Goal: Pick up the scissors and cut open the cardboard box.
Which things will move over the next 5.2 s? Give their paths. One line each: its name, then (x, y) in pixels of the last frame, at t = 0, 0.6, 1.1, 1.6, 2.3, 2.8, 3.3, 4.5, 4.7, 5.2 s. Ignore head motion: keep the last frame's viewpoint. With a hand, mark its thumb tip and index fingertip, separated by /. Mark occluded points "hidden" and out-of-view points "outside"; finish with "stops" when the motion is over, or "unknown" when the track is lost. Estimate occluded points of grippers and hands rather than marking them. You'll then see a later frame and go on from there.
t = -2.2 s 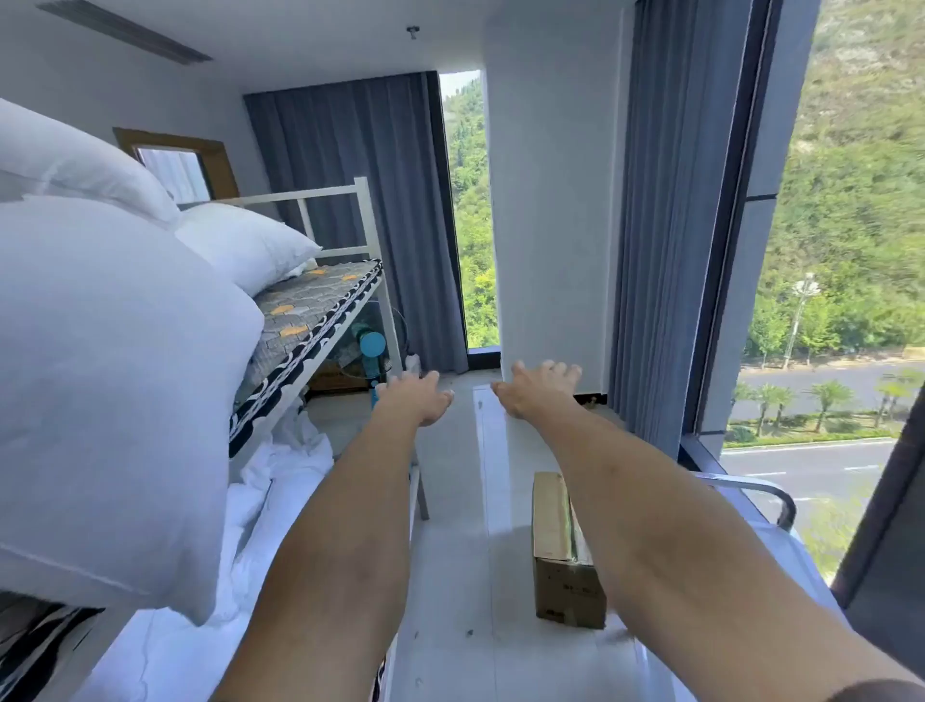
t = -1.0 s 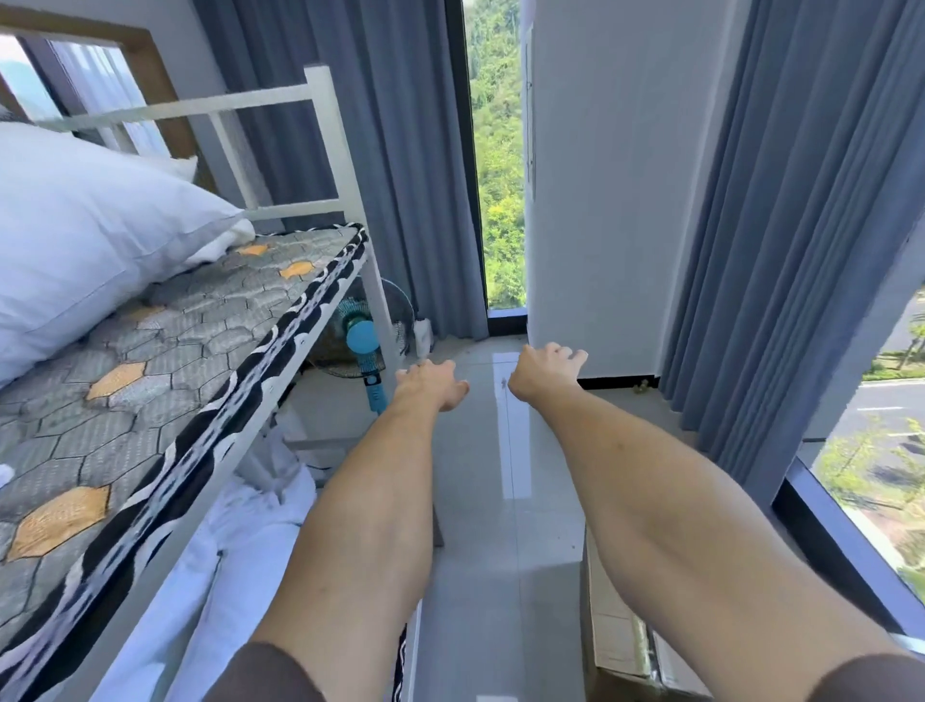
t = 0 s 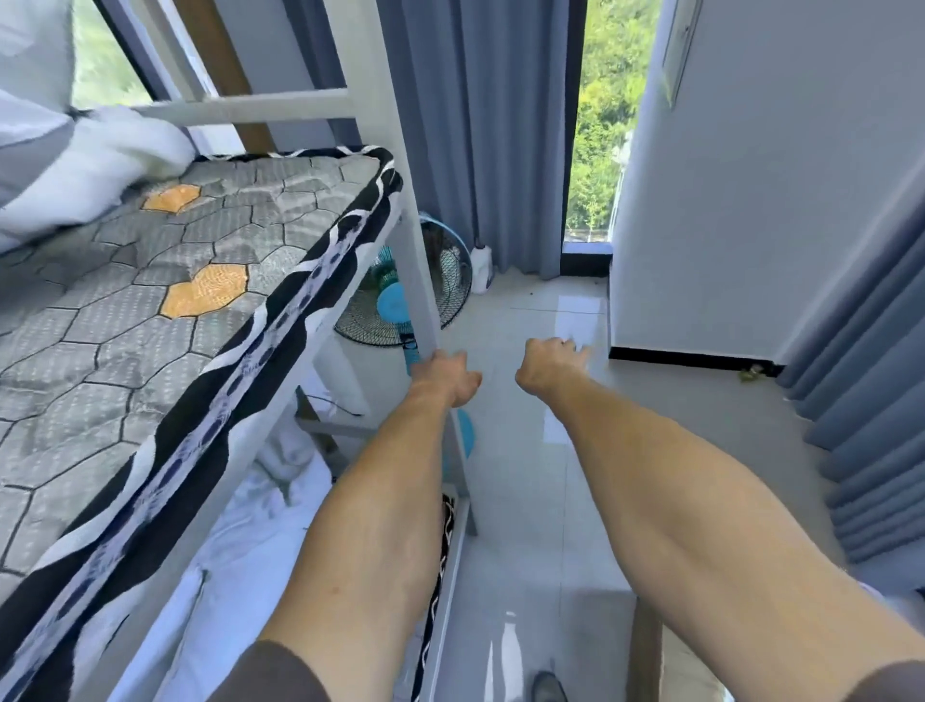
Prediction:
black-handled scissors: hidden hidden hidden (360, 597) (373, 588) (419, 546) (510, 525) (746, 591) (757, 592) (745, 598)
left hand: (475, 372)/(459, 363) (425, 469)/(415, 469) (391, 560)/(381, 554) (385, 611)/(370, 599) (388, 597)/(368, 586) (424, 551)/(415, 548) (509, 526)/(509, 526) (741, 572)/(729, 575) (736, 565)/(739, 563) (716, 588)/(724, 579)
right hand: (536, 370)/(539, 359) (465, 463)/(466, 454) (432, 537)/(433, 529) (442, 578)/(441, 563) (452, 573)/(455, 563) (461, 571)/(466, 568) (525, 547)/(524, 561) (744, 621)/(745, 611) (758, 617)/(752, 612) (749, 613)/(742, 611)

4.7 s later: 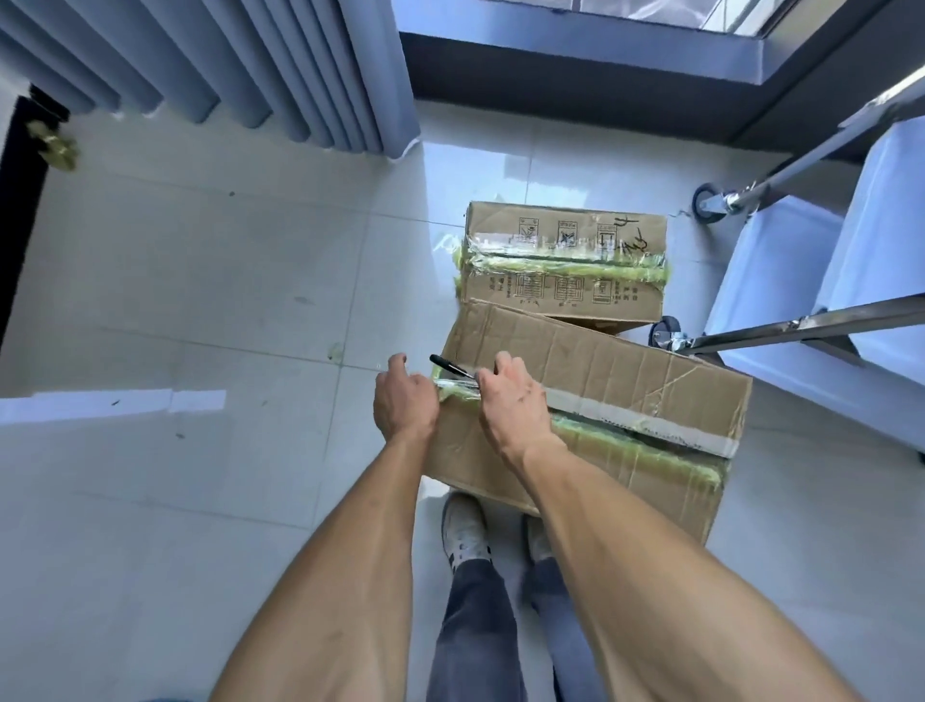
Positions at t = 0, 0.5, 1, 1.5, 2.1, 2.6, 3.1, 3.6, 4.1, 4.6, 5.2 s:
black-handled scissors: (462, 372) (465, 381) (461, 379) (497, 394) (600, 426) (636, 434) (722, 461) (772, 481) (814, 472) (786, 451) (786, 480)
left hand: (410, 372)/(404, 356) (444, 406)/(427, 379) (448, 416)/(428, 383) (465, 427)/(431, 383) (502, 447)/(508, 405) (584, 447)/(583, 430) (605, 466)/(599, 422) (702, 491)/(685, 458) (684, 456)/(684, 453) (667, 444)/(687, 440) (666, 461)/(697, 453)
right hand: (500, 381)/(488, 380) (486, 378)/(479, 380) (483, 391)/(478, 386) (518, 401)/(510, 400) (627, 430)/(618, 428) (657, 432)/(644, 425) (744, 470)/(722, 462) (779, 491)/(761, 473) (798, 496)/(794, 486) (765, 483)/(769, 472) (767, 499)/(764, 489)

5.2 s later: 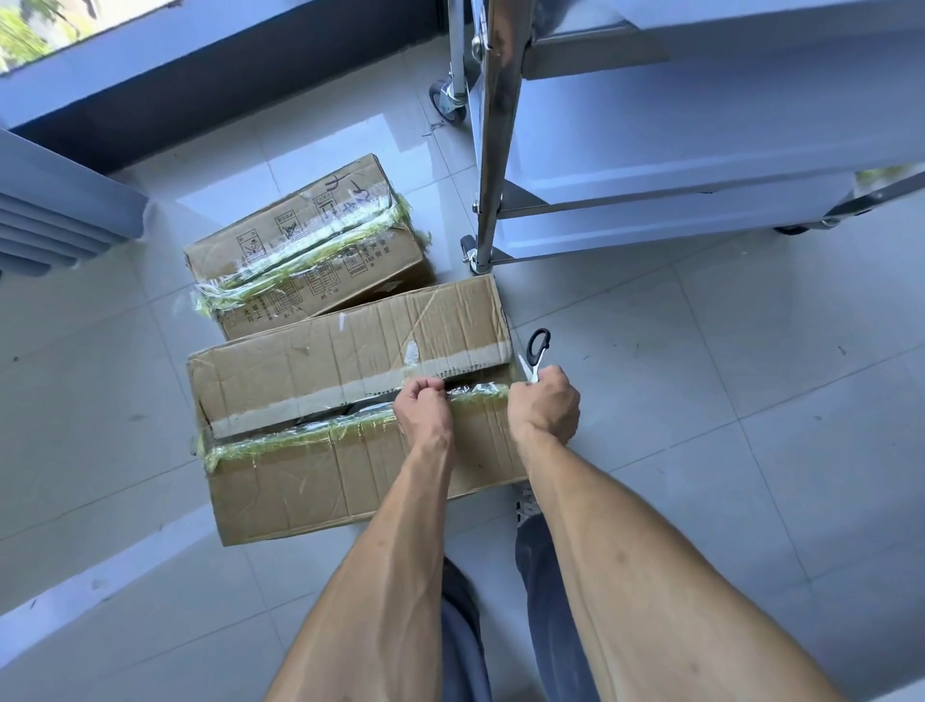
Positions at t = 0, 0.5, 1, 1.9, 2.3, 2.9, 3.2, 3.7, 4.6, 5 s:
black-handled scissors: (533, 365) (481, 383) (512, 376) (517, 395) (518, 412) (526, 413) (530, 401) (527, 418) stops
left hand: (433, 407)/(444, 387) (438, 407)/(446, 405) (456, 415)/(447, 384) (498, 409)/(496, 402) (494, 424)/(503, 427) (463, 408)/(460, 387) (457, 408)/(456, 395) (459, 408)/(437, 383) stops
right hand: (532, 391)/(535, 379) (518, 385)/(503, 389) (544, 373)/(531, 366) (573, 396)/(561, 383) (514, 413)/(545, 403) (522, 423)/(555, 382) (521, 433)/(541, 398) (535, 450)/(540, 423) (525, 457)/(535, 432) (529, 462)/(535, 438)

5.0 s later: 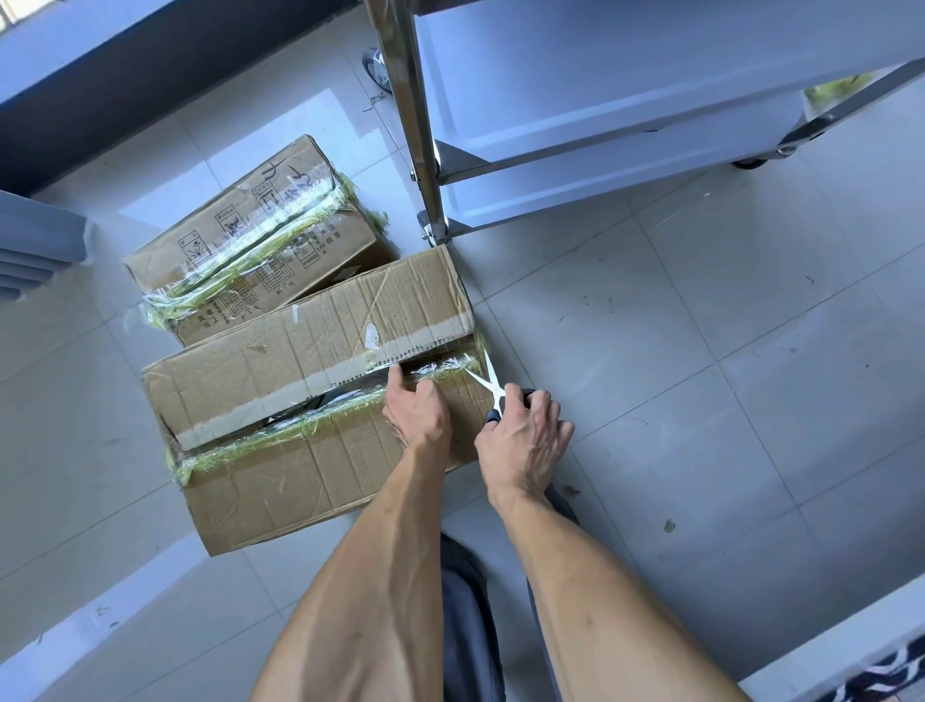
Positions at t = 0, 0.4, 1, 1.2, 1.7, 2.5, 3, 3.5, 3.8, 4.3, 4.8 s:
black-handled scissors: (497, 392) (500, 379) (491, 367) (486, 367) (441, 412) (159, 515) (144, 516) (170, 504) (149, 523) (156, 516) (143, 514)
left hand: (427, 389)/(400, 364) (426, 397)/(395, 362) (425, 393)/(398, 367) (422, 398)/(408, 373) (357, 420)/(358, 390) (95, 521)/(95, 498) (114, 526)/(109, 500) (113, 517)/(103, 490) (110, 509)/(103, 482) (121, 512)/(113, 486) (109, 511)/(104, 487)
right hand: (503, 431)/(506, 406) (512, 419)/(510, 395) (508, 387)/(499, 376) (508, 388)/(497, 372) (443, 431)/(450, 415) (146, 542)/(164, 511) (129, 532)/(148, 504) (173, 527)/(175, 490) (140, 539)/(155, 511) (144, 531)/(166, 498) (129, 527)/(152, 491)

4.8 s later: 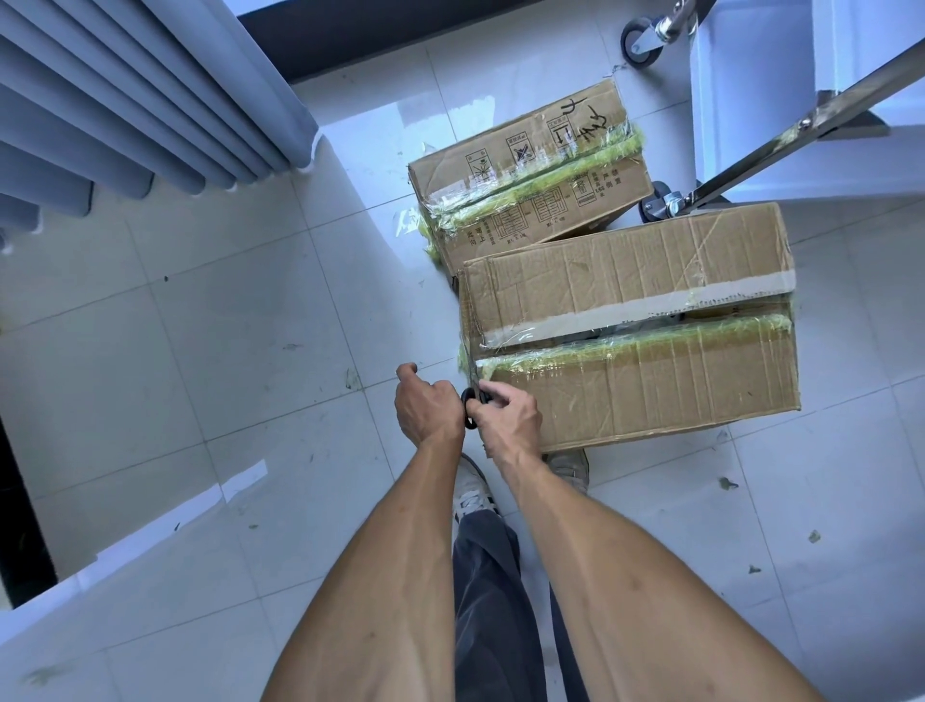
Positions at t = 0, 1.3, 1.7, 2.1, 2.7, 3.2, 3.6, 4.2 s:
black-handled scissors: (476, 397) (631, 314) (692, 255) (687, 271) (745, 277) (789, 338) (865, 369) (844, 343)
large taped cardboard box: (630, 330) (635, 332) (629, 315) (619, 314) (623, 314) (634, 318) (648, 315) (670, 313)
left hand: (426, 390)/(409, 368) (539, 323)/(532, 281) (585, 285)/(575, 217) (570, 245)/(560, 225) (673, 324)/(664, 345) (687, 355)/(673, 358) (698, 344)/(675, 322) (768, 319)/(751, 313)
right hand: (470, 405)/(478, 378) (627, 336)/(645, 315) (699, 280)/(705, 256) (699, 284)/(692, 274) (752, 295)/(753, 283) (795, 367)/(795, 349) (889, 401)/(880, 380) (880, 361)/(858, 342)

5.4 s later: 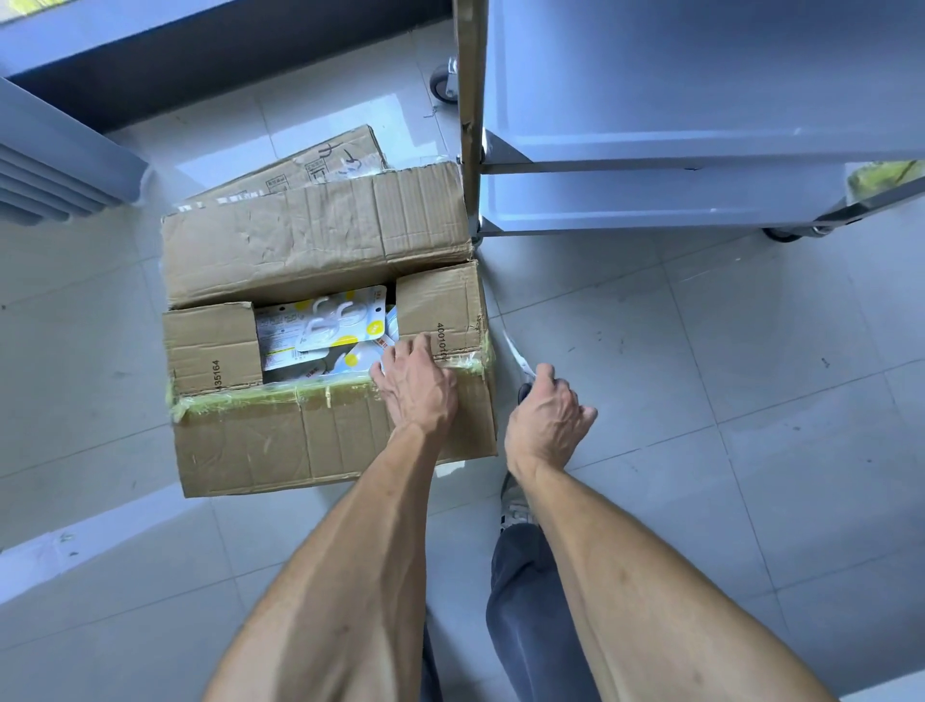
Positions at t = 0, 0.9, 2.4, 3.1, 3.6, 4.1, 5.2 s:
black-handled scissors: (526, 373) (237, 353) (130, 425) (147, 405) (302, 361) (353, 458) (394, 419)
large taped cardboard box: (327, 352) (329, 354) (318, 355) (318, 355) (321, 356) (341, 372) (334, 365)
left hand: (433, 370)/(427, 340) (211, 420)/(210, 406) (73, 427)/(85, 401) (55, 400)/(75, 375) (238, 420)/(236, 434) (279, 483)/(278, 474) (292, 481)/(276, 439)
right hand: (545, 401)/(539, 381) (247, 379)/(250, 364) (104, 431)/(133, 427) (128, 403)/(173, 398) (300, 378)/(328, 365) (350, 483)/(367, 462) (384, 425)/(401, 432)

